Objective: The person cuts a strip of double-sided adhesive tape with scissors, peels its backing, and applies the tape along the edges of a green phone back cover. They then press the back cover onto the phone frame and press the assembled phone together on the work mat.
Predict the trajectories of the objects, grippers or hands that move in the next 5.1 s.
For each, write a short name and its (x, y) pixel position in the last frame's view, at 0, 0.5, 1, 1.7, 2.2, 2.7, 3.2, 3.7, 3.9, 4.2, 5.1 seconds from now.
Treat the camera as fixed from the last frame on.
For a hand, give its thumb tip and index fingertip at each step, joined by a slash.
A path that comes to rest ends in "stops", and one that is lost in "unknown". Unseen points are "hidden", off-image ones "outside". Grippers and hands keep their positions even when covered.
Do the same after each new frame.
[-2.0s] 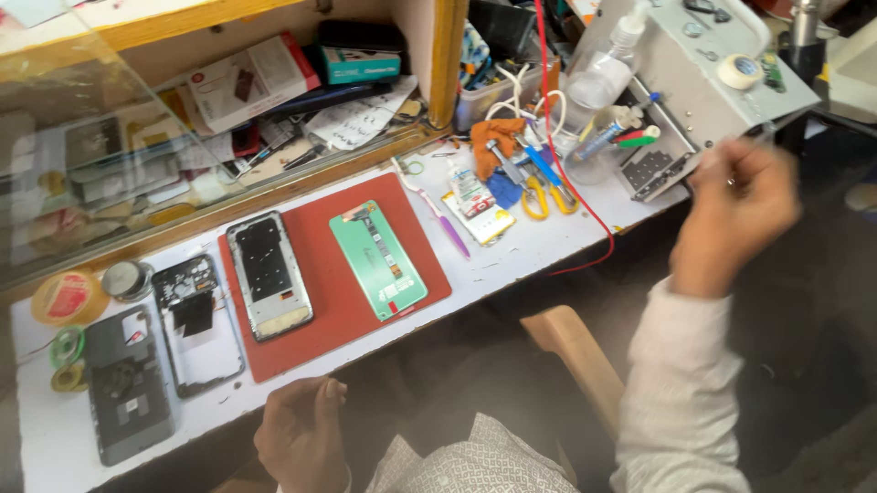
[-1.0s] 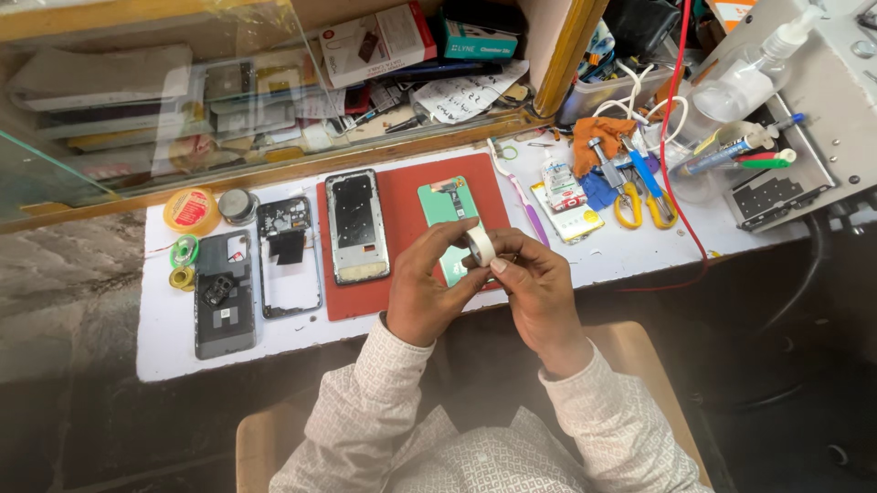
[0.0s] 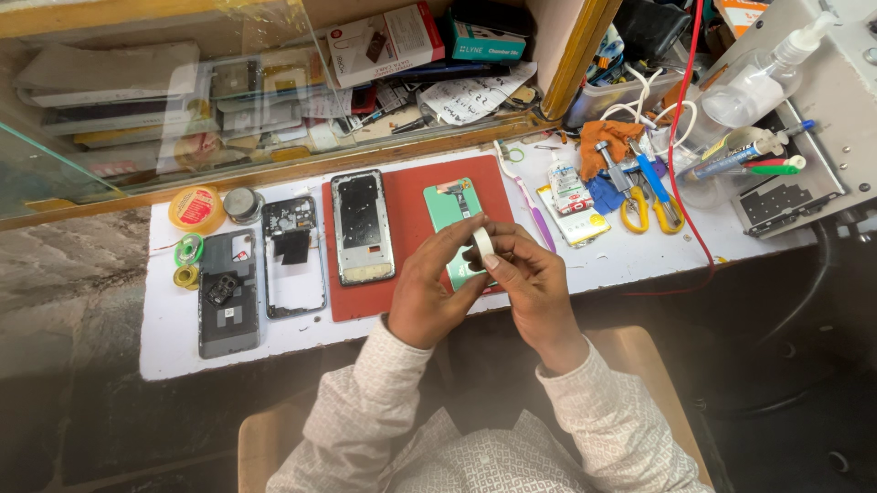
small white tape roll: (482, 246) (487, 253) (486, 252) (487, 239) (485, 237) (484, 236) (482, 238) (483, 239) (480, 237) (476, 246) (476, 153)
left hand: (483, 274)/(479, 217) (485, 276)/(487, 225) (484, 280)/(486, 218) (469, 251)/(470, 240) (465, 253)/(464, 241) (464, 248)/(466, 237) (466, 253)/(456, 249) (437, 246)/(449, 243) (454, 242)/(455, 246) (452, 244)/(449, 250) (435, 168)/(430, 175)
right hand: (491, 260)/(480, 247) (494, 263)/(479, 251) (505, 243)/(506, 234) (494, 255)/(494, 225) (487, 254)/(492, 226) (483, 254)/(491, 228) (481, 256)/(487, 226) (485, 252)/(489, 218) (481, 252)/(484, 223) (472, 266)/(473, 244) (473, 154)/(476, 143)

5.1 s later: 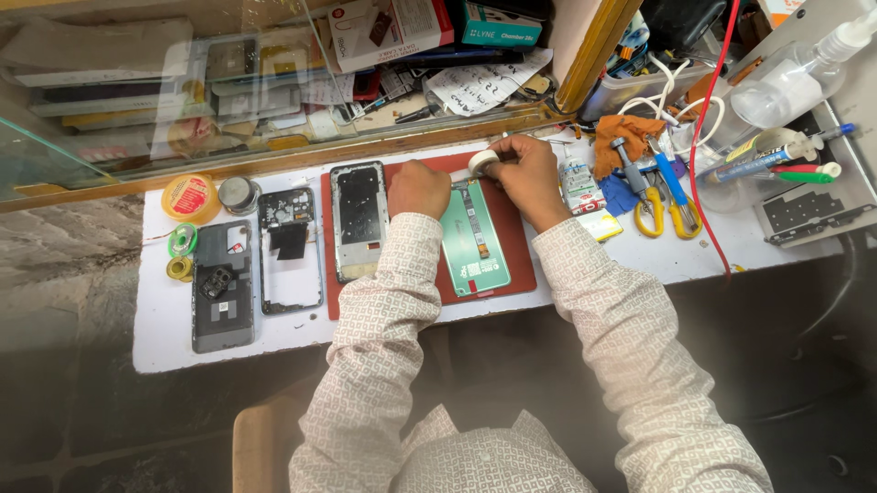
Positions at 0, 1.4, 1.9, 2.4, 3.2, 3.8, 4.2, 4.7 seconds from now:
small white tape roll: (484, 163) (510, 203) (464, 218) (480, 231) (471, 235) (454, 238) (462, 231) (503, 235)
yellow-handled scissors: (654, 189) (654, 189) (654, 189) (661, 213) (652, 209) (657, 200) (681, 165) (701, 130)
blue-handled screwdriver: (669, 175) (669, 175) (669, 175) (669, 175) (665, 181) (663, 160) (639, 163) (598, 113)
orange cloth: (625, 141) (625, 141) (625, 141) (625, 141) (625, 141) (609, 146) (618, 183) (621, 180)
small blue cloth: (618, 194) (618, 194) (618, 194) (618, 194) (618, 194) (605, 201) (692, 237) (692, 237)
left hand: (436, 177)/(430, 183) (448, 216)/(449, 220) (402, 234)/(407, 236) (417, 242)/(424, 248) (413, 245)/(422, 251) (402, 245)/(411, 251) (415, 238)/(423, 244) (460, 237)/(465, 242)
right hand: (480, 164)/(484, 151) (512, 209)/(501, 189) (664, 240)/(678, 238) (652, 240)/(696, 248) (649, 235)/(679, 240) (665, 224)/(689, 209) (729, 148)/(734, 142) (721, 155)/(748, 139)

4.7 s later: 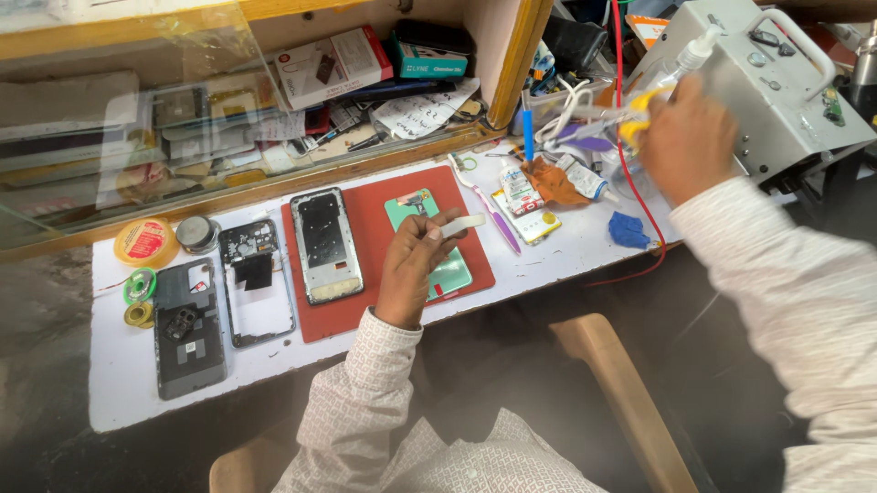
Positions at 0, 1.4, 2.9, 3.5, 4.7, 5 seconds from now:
small white tape roll: (470, 222) (624, 115) (561, 179) (493, 130) (447, 151) (451, 162)
yellow-handled scissors: (619, 118) (685, 155) (653, 174) (522, 250) (760, 168) (793, 94)
left hand: (432, 228)/(437, 234) (602, 110)/(605, 115) (478, 197)/(488, 208) (415, 169)/(428, 170) (371, 187)/(384, 186) (376, 196)/(389, 194)
right hand: (639, 136)/(657, 121) (675, 189)/(704, 175) (546, 197)/(564, 173) (547, 284)/(505, 319) (770, 193)/(793, 166) (841, 92)/(848, 69)

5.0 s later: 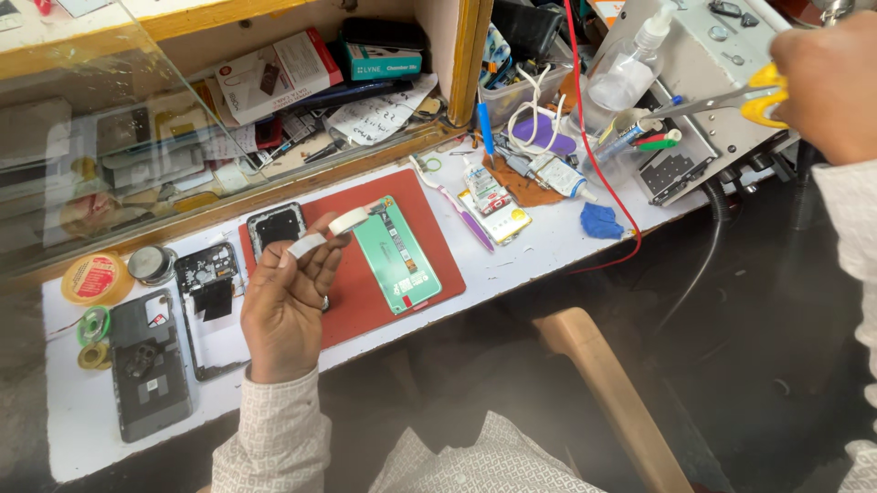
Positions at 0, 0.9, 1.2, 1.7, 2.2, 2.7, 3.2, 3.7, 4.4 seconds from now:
small white tape roll: (348, 219) (390, 227) (427, 259) (556, 207) stops
yellow-handled scissors: (733, 100) (646, 131) stops
green phone panel: (395, 256) (395, 256) (395, 256) (395, 256) (395, 256) (395, 256) (395, 256) (402, 251) (387, 239)
cut strip of white tape: (306, 245) (351, 246) (385, 266) (382, 267) (398, 270) (401, 261) (463, 236) (401, 211) (379, 215)
left hand: (282, 253)/(296, 250) (327, 253)/(345, 259) (362, 268)/(376, 276) (359, 269)/(364, 271) (375, 273)/(378, 273) (376, 263)/(374, 255) (350, 241)/(361, 221) (370, 246)/(361, 232) (351, 238)/(338, 224)
right hand: (784, 94)/(788, 71) (531, 166)/(524, 139) (446, 268)/(437, 245) (547, 213)/(557, 198) (433, 250)/(409, 258) (434, 252)/(427, 248) (484, 234)/(475, 233) (420, 209)/(410, 221) (398, 212)/(381, 221)

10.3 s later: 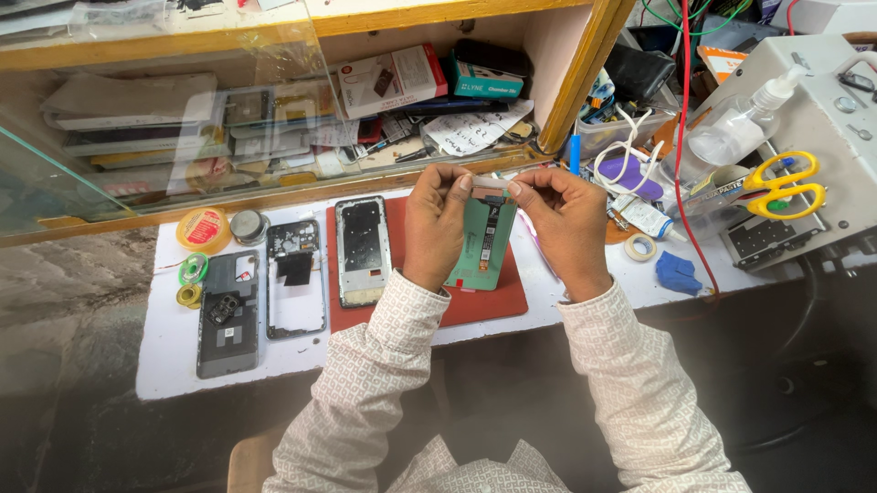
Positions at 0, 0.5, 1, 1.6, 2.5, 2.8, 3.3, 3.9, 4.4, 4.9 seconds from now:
cut strip of white tape: (491, 182) (489, 183) (487, 184) (484, 184) (492, 194) (487, 193) (486, 196) (490, 196) (481, 198) (479, 200)
left hand: (467, 177)/(470, 179) (464, 179)/(468, 181) (463, 179)/(467, 181) (472, 200)/(475, 172) (468, 202)/(474, 199) (466, 203)/(472, 200) (460, 209)/(467, 201) (487, 200)/(486, 191) (477, 204)/(480, 191) (470, 207)/(482, 194)
right hand: (513, 187)/(515, 182) (509, 187)/(511, 183) (510, 189)/(511, 186) (508, 191)/(510, 183) (505, 210)/(507, 188) (501, 206)/(500, 196) (502, 207)/(503, 200) (504, 213)/(506, 203) (502, 200)/(500, 190) (505, 203)/(501, 197)

